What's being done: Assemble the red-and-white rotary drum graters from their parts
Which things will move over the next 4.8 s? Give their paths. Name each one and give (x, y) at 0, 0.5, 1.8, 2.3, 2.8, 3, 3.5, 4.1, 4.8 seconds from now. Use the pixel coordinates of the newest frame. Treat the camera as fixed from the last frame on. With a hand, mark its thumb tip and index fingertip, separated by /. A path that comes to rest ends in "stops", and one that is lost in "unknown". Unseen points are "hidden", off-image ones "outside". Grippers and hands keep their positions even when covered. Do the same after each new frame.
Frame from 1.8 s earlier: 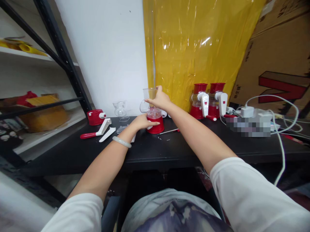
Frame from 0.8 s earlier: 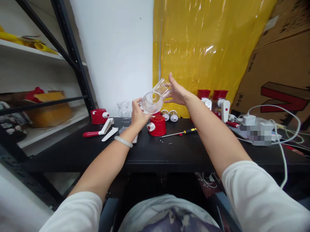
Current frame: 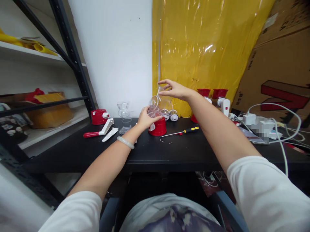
left hand: (162, 117)/(154, 109) (163, 123)/(159, 113) (163, 122)/(159, 112) (163, 122)/(156, 113) (163, 122)/(156, 112) (163, 122)/(156, 112) (163, 122)/(157, 112) (164, 122)/(156, 113) (164, 121)/(153, 111)
right hand: (160, 95)/(158, 86) (154, 99)/(152, 91) (153, 98)/(156, 95) (148, 94)/(159, 93) (147, 92)/(156, 92) (146, 92)/(155, 91) (148, 93)/(158, 92) (150, 95)/(160, 93) (159, 95)/(162, 92)

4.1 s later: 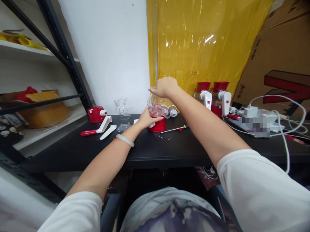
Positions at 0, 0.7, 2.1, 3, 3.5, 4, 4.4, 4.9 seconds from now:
metal grating drum with white ends: (173, 111) (173, 111) (179, 95) (171, 106) (169, 107) (167, 106) stops
left hand: (163, 118)/(154, 109) (162, 117)/(152, 107) (160, 117)/(153, 103) (158, 115)/(153, 102) (158, 115)/(153, 103) (158, 115)/(153, 103) (158, 114)/(152, 103) (156, 111)/(151, 101)
right hand: (147, 90)/(158, 87) (157, 89)/(160, 87) (176, 97)/(181, 95) (180, 102)/(175, 104) (176, 104)/(175, 106) (176, 103)/(171, 106) (175, 103)/(175, 107) (174, 104)/(174, 106)

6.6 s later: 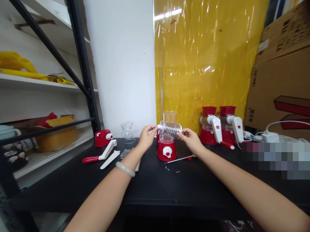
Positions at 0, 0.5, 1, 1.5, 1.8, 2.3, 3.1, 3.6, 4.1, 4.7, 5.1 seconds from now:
white crank handle with red grip: (138, 166) (138, 166) (138, 166) (138, 161) (141, 156) (148, 137) (152, 132) (152, 132) (153, 131) (153, 132) (151, 139)
left hand: (156, 129)/(156, 129) (154, 128)/(154, 128) (153, 126)/(153, 127) (148, 154)/(142, 151) (147, 148)/(145, 147) (150, 131)/(148, 127) (154, 132)/(152, 122) (155, 131)/(154, 121) stops

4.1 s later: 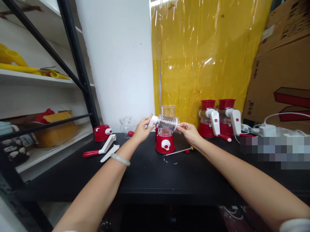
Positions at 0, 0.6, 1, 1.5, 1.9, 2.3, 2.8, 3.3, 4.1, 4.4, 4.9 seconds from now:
white crank handle with red grip: (150, 125) (150, 126) (149, 133) (150, 135) (153, 121) (150, 111) (147, 131) (154, 113) (148, 133) (152, 120) (149, 112)
left hand: (154, 126)/(153, 115) (155, 126)/(154, 116) (155, 125)/(153, 116) (140, 150)/(141, 148) (146, 120)/(145, 119) (144, 99)/(144, 98) (137, 142)/(138, 142) (144, 108)/(139, 107) (134, 152)/(133, 151) (137, 124)/(136, 123) (139, 104)/(139, 102)

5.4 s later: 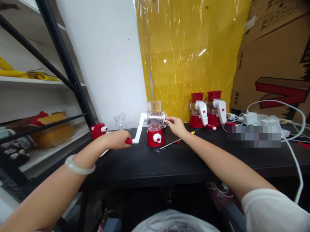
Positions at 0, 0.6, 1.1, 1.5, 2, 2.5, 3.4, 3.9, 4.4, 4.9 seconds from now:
clear plastic grater housing: (155, 115) (155, 115) (155, 115) (155, 115) (155, 115) (155, 115) (148, 113) (134, 114) (136, 115) (141, 113)
red grater base with white knob: (156, 137) (156, 137) (156, 137) (156, 137) (156, 137) (156, 137) (150, 137) (136, 138) (138, 138) (141, 136)
metal grating drum with white ends: (156, 117) (156, 118) (156, 118) (156, 117) (156, 117) (156, 117) (149, 116) (137, 116) (139, 118) (144, 116)
white crank handle with red grip: (139, 128) (141, 105) (139, 122) (141, 125) (140, 105) (138, 118) (132, 131) (120, 133) (123, 133) (128, 122)
red food pusher: hidden hidden hidden hidden hidden hidden hidden (152, 127) (152, 126) (156, 102)
left hand: (129, 146)/(126, 146) (126, 93)/(127, 92) (132, 132)/(132, 130) (133, 138)/(129, 138) (134, 97)/(134, 93) (134, 124)/(134, 122) (146, 123)/(140, 112) (136, 121)/(128, 113) (137, 123)/(130, 115) (141, 123)/(134, 114)
right hand: (165, 121)/(163, 121) (164, 121)/(163, 121) (164, 121)/(163, 120) (164, 121)/(163, 121) (164, 121)/(163, 121) (164, 121)/(163, 121) (165, 119)/(163, 120) (165, 124)/(163, 123) (151, 127)/(153, 125) (158, 99)/(159, 99)

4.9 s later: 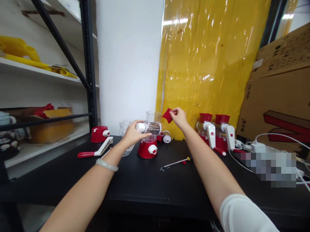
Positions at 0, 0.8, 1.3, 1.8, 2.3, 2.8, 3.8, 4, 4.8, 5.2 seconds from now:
clear plastic grater housing: (153, 124) (164, 126) (163, 127) (163, 127) (162, 126) (161, 126) (164, 126) stops
red grater base with white knob: (148, 149) (156, 150) (157, 150) (157, 150) (156, 149) (155, 149) (158, 150) stops
metal grating drum with white ends: (154, 128) (166, 130) (165, 129) (164, 130) (163, 129) (162, 128) (164, 130) stops
white crank handle with red grip: (138, 131) (149, 137) (148, 136) stops
red food pusher: (168, 115) (169, 110) (168, 111) (168, 111) (166, 110) (166, 108) (175, 106) (176, 107) (173, 106) (173, 109)
left hand: (151, 134)/(144, 123) (162, 138)/(155, 123) (161, 138)/(154, 123) (161, 138)/(155, 123) (158, 137)/(148, 123) (157, 137)/(148, 124) (157, 137)/(150, 125) stops
right hand: (170, 113)/(170, 113) (167, 103)/(167, 103) (165, 105)/(165, 105) (163, 106)/(163, 106) (163, 109)/(163, 103) (161, 110)/(169, 100) (168, 103)/(173, 97) (167, 105)/(174, 98) (164, 108)/(174, 91) (166, 111)/(173, 92)

